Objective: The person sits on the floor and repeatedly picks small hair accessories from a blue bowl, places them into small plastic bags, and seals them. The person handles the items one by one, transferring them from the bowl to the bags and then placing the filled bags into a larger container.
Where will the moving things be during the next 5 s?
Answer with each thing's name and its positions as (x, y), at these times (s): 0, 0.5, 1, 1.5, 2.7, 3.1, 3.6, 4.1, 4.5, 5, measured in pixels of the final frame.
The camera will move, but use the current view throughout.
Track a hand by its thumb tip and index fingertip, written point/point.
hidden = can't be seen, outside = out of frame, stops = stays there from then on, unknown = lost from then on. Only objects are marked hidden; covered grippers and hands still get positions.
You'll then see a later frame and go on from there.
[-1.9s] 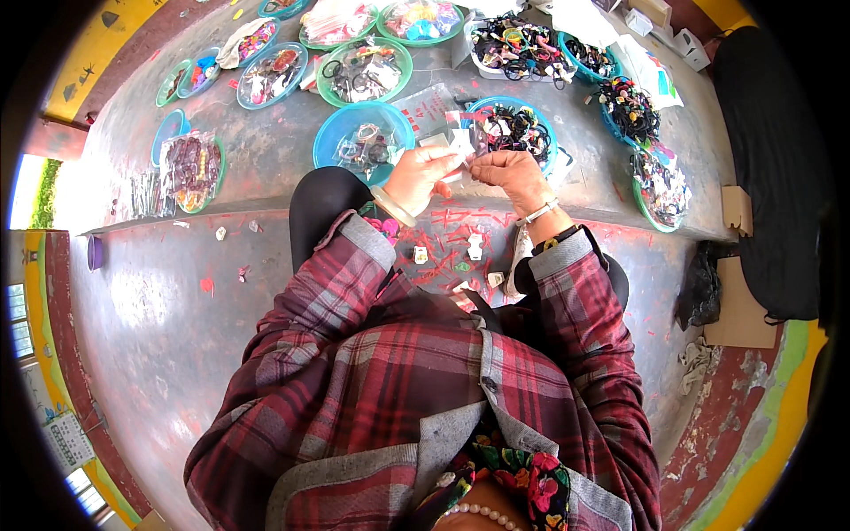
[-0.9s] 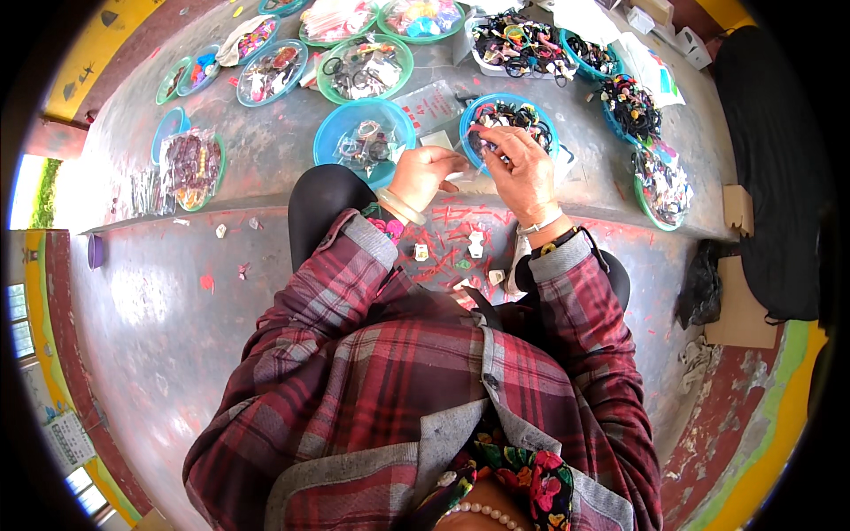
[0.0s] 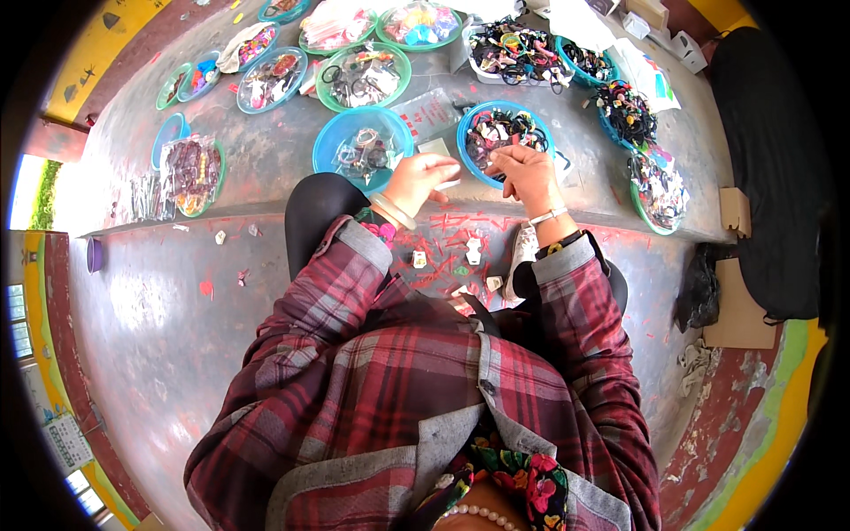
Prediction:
clear plastic bag with red strip: (483, 159) (468, 166) (468, 162) (466, 165) (462, 163) (485, 159) (460, 168) (534, 139) (537, 148) hidden
left hand: (452, 167)/(458, 166) (443, 155)/(456, 156) (446, 156)/(459, 153) (443, 154)/(456, 147) (434, 148)/(448, 142) (429, 145)/(437, 133) (452, 167)/(462, 158) (428, 140)/(438, 135) (434, 154)/(443, 157) (438, 164)/(448, 169)
right hand: (494, 155)/(490, 159) (489, 161)/(478, 162) (493, 153)/(477, 163) (490, 155)/(470, 160) (486, 152)/(464, 153) (491, 158)/(480, 145) (478, 182)/(463, 146) (537, 120)/(535, 107) (551, 118)/(548, 109) (550, 161)/(553, 168)

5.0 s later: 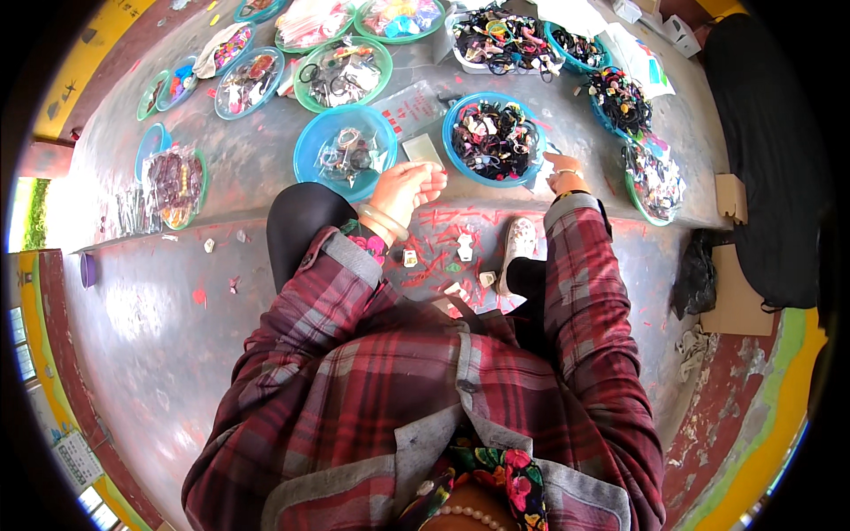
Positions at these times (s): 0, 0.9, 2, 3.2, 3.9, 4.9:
small backing card with red stripe: (436, 181) (436, 175) (450, 182) (451, 199) (441, 177) (470, 180)
clear plastic bag with red strip: (545, 177) (464, 132) (472, 169) (468, 187) (455, 166) (473, 171)
left hand: (426, 165)/(437, 170) (433, 152)/(444, 154) (452, 181)/(463, 177) (455, 183)/(469, 183) (438, 162)/(444, 166) (464, 196)/(466, 181)
right hand: (545, 154)/(548, 160) (470, 147)/(469, 139) (487, 171)/(483, 168) (473, 191)/(480, 188) (486, 164)/(486, 149) (485, 163)/(481, 169)

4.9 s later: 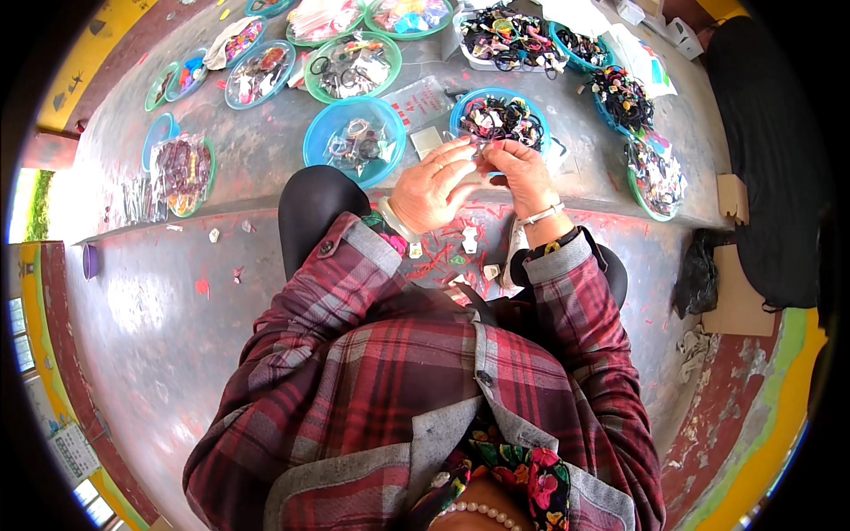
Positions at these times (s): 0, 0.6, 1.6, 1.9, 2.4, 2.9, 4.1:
small backing card with red stripe: (474, 165) (460, 174) (448, 167) (443, 164) (433, 155) (432, 155) (442, 162)
clear plastic bag with red strip: (477, 157) (467, 174) (451, 164) (443, 160) (433, 147) (431, 147) (442, 155)
black hair tie: hidden hidden hidden hidden hidden (509, 124) (463, 140)
left hand: (468, 180)/(471, 164) (459, 182)/(464, 174) (441, 173)/(449, 167) (443, 164)/(447, 158) (428, 129)/(433, 129) (431, 135)/(434, 134) (449, 148)/(456, 146)
right hand: (488, 149)/(485, 155) (478, 179)/(480, 175) (465, 181)/(463, 173) (503, 132)/(498, 124) (502, 133)/(489, 124) (512, 126)/(513, 123) (477, 132)/(468, 122)

